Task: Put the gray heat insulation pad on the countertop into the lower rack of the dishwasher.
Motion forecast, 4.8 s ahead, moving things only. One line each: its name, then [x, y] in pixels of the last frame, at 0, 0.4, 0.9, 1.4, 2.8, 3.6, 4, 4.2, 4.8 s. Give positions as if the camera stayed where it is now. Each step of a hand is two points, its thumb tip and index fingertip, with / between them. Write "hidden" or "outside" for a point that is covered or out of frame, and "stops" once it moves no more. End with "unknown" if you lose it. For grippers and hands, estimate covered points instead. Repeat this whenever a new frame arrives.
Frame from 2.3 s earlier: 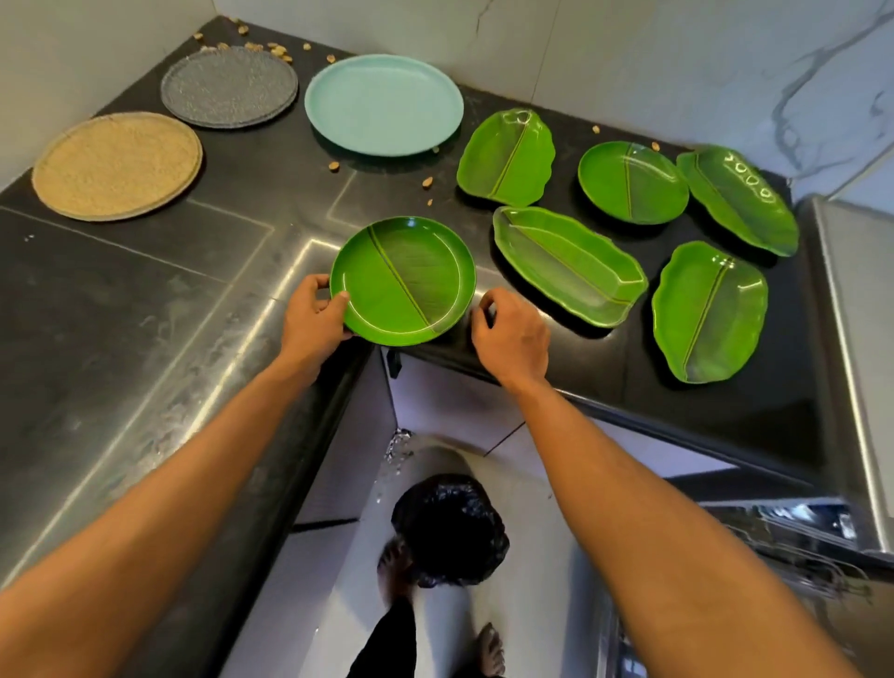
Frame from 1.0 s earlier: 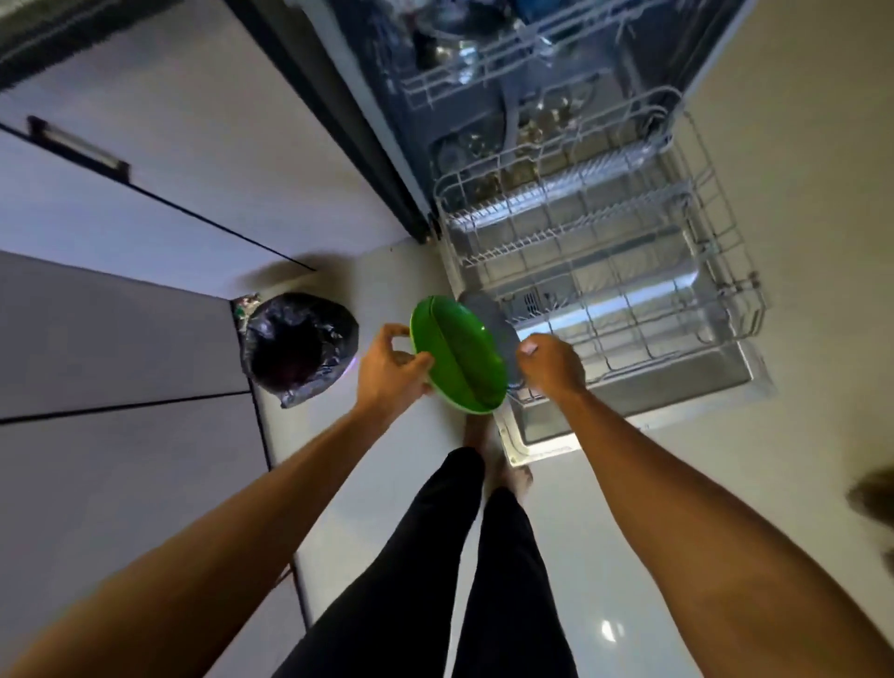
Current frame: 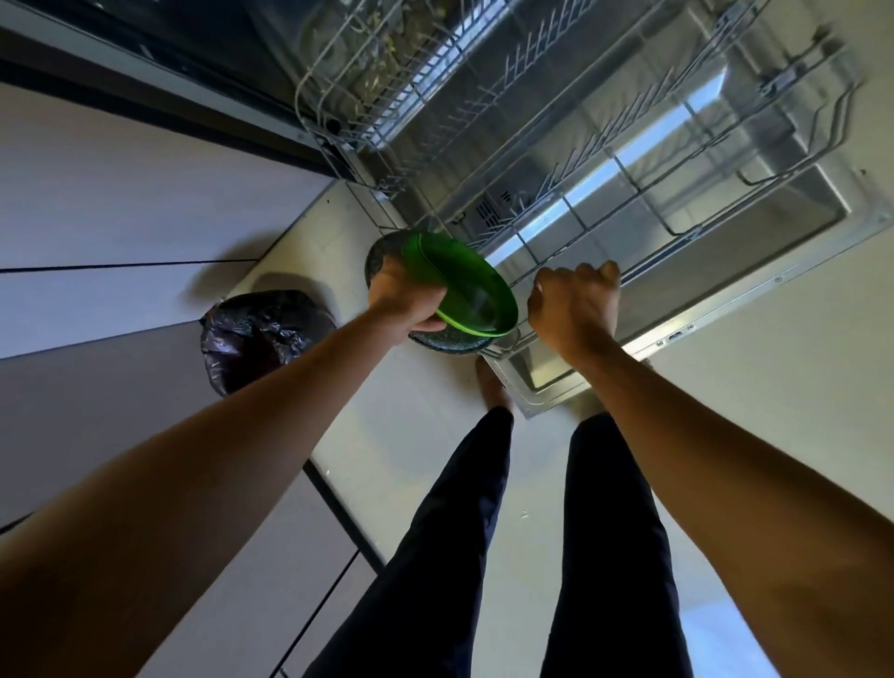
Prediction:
round green leaf-pattern plate: [464, 284] [465, 284] [464, 274] [471, 266] [496, 243] stops
left hand: [449, 283]/[420, 255] [444, 283]/[421, 257] [441, 287]/[416, 252] [450, 262]/[424, 241] [439, 254]/[428, 250] outside outside outside outside
right hand: [545, 292]/[558, 302] [542, 294]/[555, 302] [543, 289]/[554, 299] [544, 284]/[553, 291] [534, 240]/[533, 251] outside outside outside outside

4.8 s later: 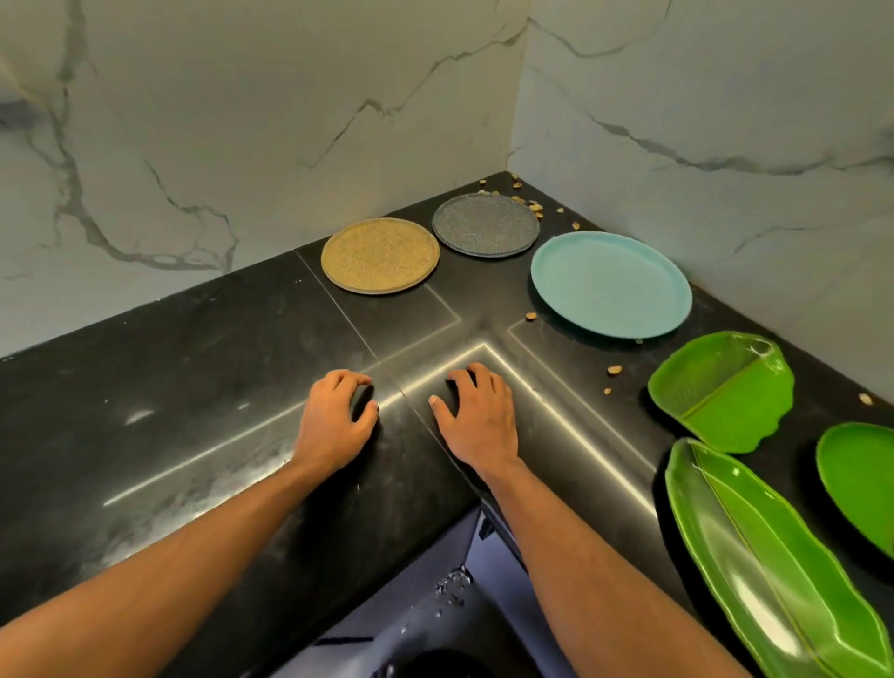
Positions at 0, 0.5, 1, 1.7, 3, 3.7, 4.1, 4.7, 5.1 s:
tan round insulation pad: [380, 254] [380, 254] [373, 261] [369, 300] outside outside outside outside outside
left hand: [373, 404]/[368, 387] [398, 297]/[390, 279] [393, 295]/[386, 297] [319, 318]/[321, 326] outside outside outside outside outside
right hand: [437, 398]/[450, 380] [445, 303]/[460, 302] [446, 295]/[461, 295] [446, 433]/[448, 427] outside outside outside outside outside

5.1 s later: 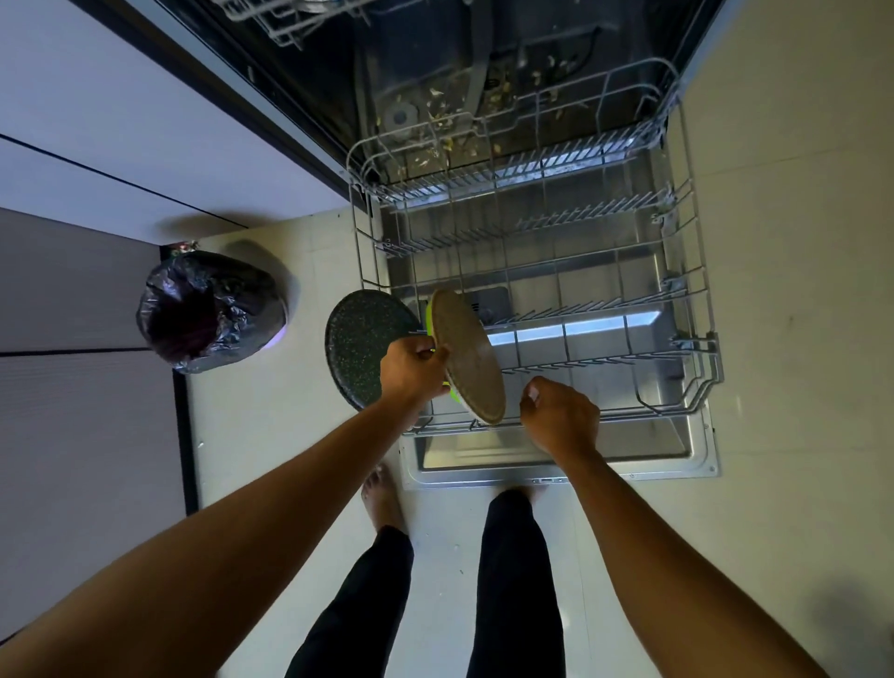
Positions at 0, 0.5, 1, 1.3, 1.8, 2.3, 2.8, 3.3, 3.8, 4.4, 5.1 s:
left hand: [446, 346]/[453, 347] [454, 346]/[449, 350] [441, 358]/[434, 355] [307, 375]/[319, 369] outside outside outside outside outside outside outside
right hand: [525, 392]/[532, 404] [529, 389]/[532, 403] [535, 362]/[532, 365] [424, 333]/[419, 338] outside outside outside outside outside outside outside

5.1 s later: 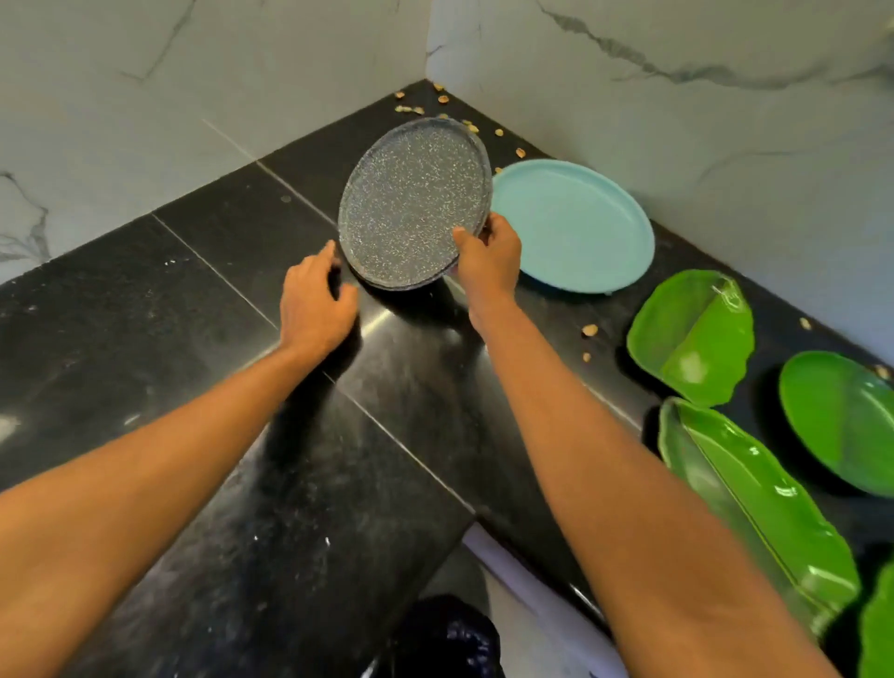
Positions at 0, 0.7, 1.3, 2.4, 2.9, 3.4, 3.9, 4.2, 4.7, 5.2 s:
gray speckled insulation pad: [415, 203] outside outside outside outside outside outside outside stops
left hand: [344, 286]/[333, 249] outside outside outside outside outside outside outside outside outside
right hand: [452, 233]/[460, 219] outside outside outside outside outside outside outside outside outside

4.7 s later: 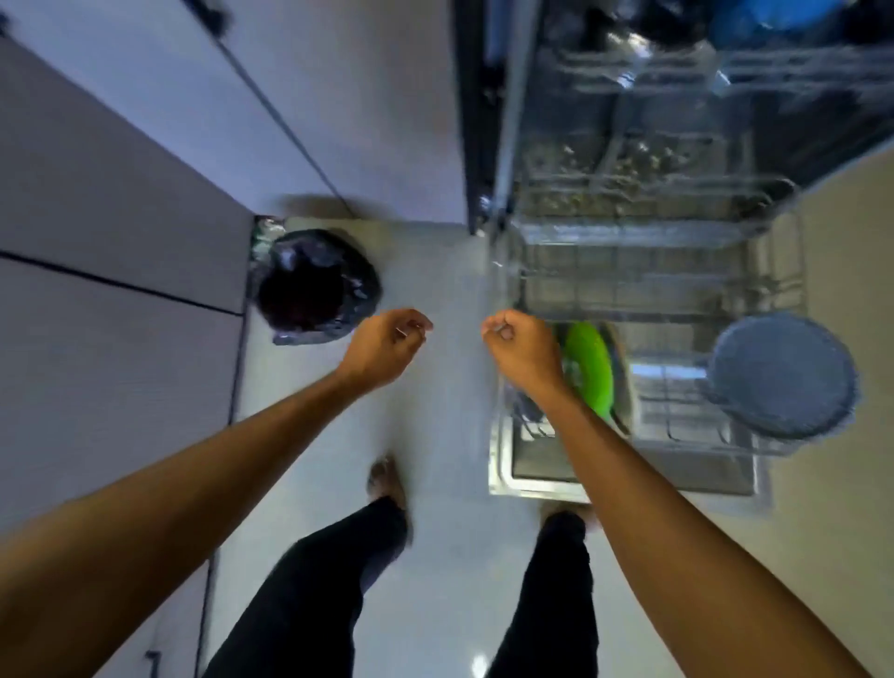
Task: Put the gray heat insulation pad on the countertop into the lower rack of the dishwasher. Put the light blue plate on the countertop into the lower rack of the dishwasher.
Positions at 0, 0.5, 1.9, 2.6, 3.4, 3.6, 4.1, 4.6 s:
light blue plate: outside outside outside outside outside outside outside [519, 209]
left hand: [415, 336]/[431, 336] outside outside outside outside outside [216, 216]/[228, 217] [408, 217]/[404, 219]
right hand: [487, 337]/[485, 338] outside outside outside outside outside outside [648, 178]/[643, 169]

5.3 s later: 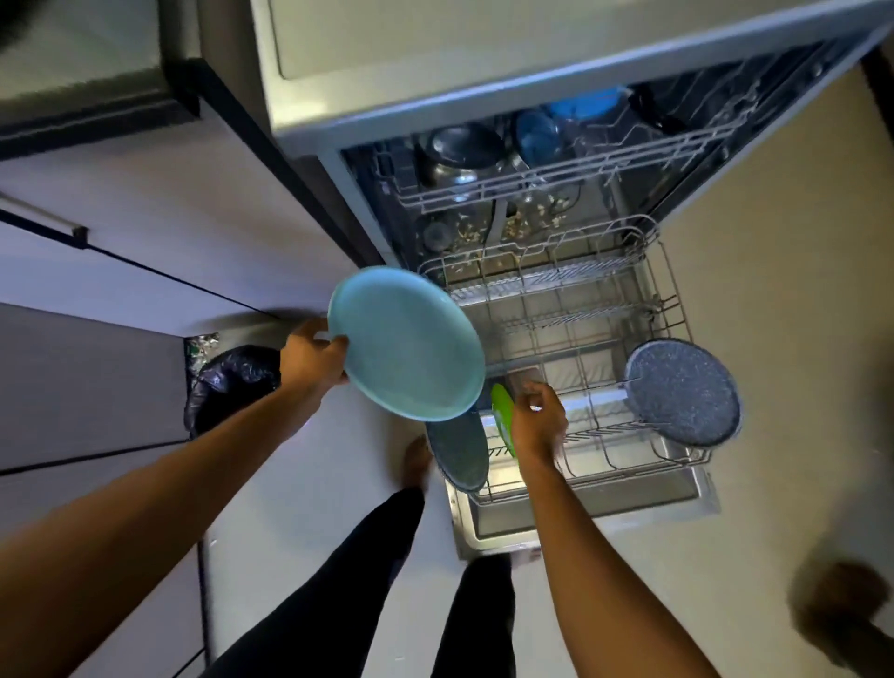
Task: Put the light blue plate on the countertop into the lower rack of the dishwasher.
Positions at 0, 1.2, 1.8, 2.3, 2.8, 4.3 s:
light blue plate: [407, 343] [462, 308] [464, 316] [473, 309] [461, 319] [473, 311]
left hand: [344, 339]/[334, 331] [452, 278]/[425, 269] [445, 291]/[434, 274] [461, 280]/[453, 271] [444, 288]/[427, 279] [457, 257]/[445, 257]
right hand: [523, 395]/[522, 388] [589, 478]/[592, 493] [593, 472]/[587, 477] [589, 467]/[586, 481] [588, 475]/[590, 481] [589, 478]/[588, 487]

